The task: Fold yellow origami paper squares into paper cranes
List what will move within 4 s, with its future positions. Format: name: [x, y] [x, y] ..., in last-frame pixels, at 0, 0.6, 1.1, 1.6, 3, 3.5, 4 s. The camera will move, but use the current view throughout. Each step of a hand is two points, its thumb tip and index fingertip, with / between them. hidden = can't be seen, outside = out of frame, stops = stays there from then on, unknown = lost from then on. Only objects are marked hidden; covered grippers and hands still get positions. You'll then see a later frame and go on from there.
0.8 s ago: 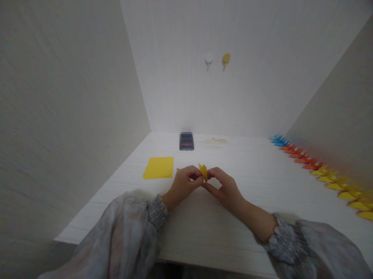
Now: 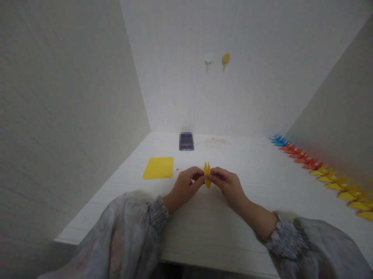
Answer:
left hand: [206, 177]/[205, 178] [206, 175]/[205, 175] [206, 176]/[207, 176] [205, 173]/[203, 167] [206, 174]/[208, 172] [206, 174]/[203, 170] [206, 174]/[198, 171]

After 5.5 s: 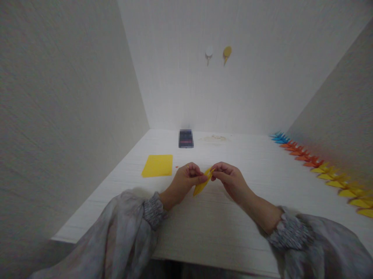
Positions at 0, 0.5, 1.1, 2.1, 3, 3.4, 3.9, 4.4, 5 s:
right hand: [213, 173]/[212, 171] [214, 171]/[213, 174] [211, 170]/[209, 175] [209, 174]/[209, 179] [209, 172]/[206, 180] [209, 170]/[206, 172] [206, 179]/[207, 175] [208, 188]/[203, 178] [210, 183]/[205, 181]

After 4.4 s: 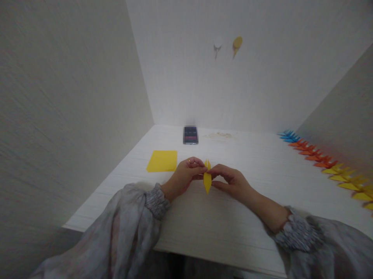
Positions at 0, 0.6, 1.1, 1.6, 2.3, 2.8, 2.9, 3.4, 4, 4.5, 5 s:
left hand: [208, 169]/[203, 166] [209, 172]/[209, 170] [209, 176]/[211, 168] [212, 177]/[210, 171] [211, 176]/[208, 174] [209, 168]/[206, 168] [209, 168]/[206, 167] [209, 168]/[201, 163] [209, 166]/[206, 173] [210, 169]/[208, 173] [207, 164]/[205, 172]
right hand: [212, 184]/[207, 174] [214, 179]/[209, 177] [215, 174]/[213, 171] [216, 174]/[213, 174] [216, 175]/[214, 175] [211, 171]/[212, 172] [212, 170]/[213, 170] [211, 170]/[216, 166] [209, 178]/[214, 166] stops

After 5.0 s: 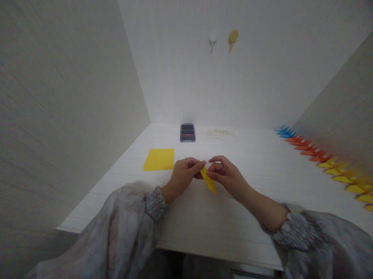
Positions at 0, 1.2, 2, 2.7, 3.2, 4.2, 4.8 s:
partly folded yellow paper crane: [207, 178] [210, 175] [206, 161] [206, 174] [209, 168] [208, 167] [206, 163]
left hand: [206, 162]/[203, 170] [210, 174]/[206, 161] [208, 165]/[206, 168] [208, 165]/[206, 173] [211, 171]/[212, 173] [209, 169]/[209, 176] [208, 165]/[209, 172]
right hand: [208, 174]/[212, 163] [212, 170]/[216, 161] [212, 168]/[211, 171] [214, 177]/[205, 173] [215, 175]/[211, 174] [209, 173]/[213, 171] [209, 169]/[209, 176]

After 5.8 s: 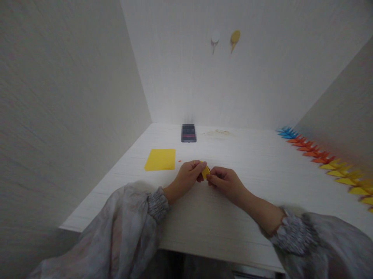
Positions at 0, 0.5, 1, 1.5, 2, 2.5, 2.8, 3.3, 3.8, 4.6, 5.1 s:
partly folded yellow paper crane: [206, 171] [205, 170] [205, 171] [210, 164] [211, 167] [211, 164] [211, 163] [213, 163] [212, 163] [209, 164] [209, 167]
left hand: [206, 162]/[206, 174] [203, 159]/[205, 173] [207, 163]/[205, 175] [208, 169]/[204, 162] [209, 170]/[205, 166] [209, 169]/[204, 164] [210, 170]/[206, 165] [210, 171]/[209, 166] [211, 171]/[208, 168] [212, 173]/[206, 162] [212, 175]/[207, 167]
right hand: [207, 176]/[210, 182] [207, 176]/[209, 182] [207, 176]/[210, 183] [209, 175]/[211, 180] [214, 171]/[212, 170] [212, 172]/[218, 159] [213, 171]/[214, 167] [215, 171]/[214, 166] [215, 168]/[214, 168] [213, 168]/[214, 167] [211, 171]/[212, 171]

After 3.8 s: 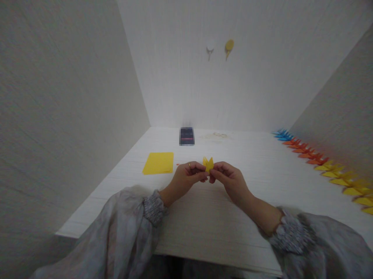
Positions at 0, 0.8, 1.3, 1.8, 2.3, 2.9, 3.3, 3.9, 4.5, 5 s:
right hand: [212, 171]/[211, 170] [210, 171]/[211, 170] [208, 173]/[209, 174] [207, 177]/[204, 173] [208, 175]/[206, 175] [208, 173]/[207, 171] [209, 174]/[207, 172] [211, 173]/[212, 170] stops

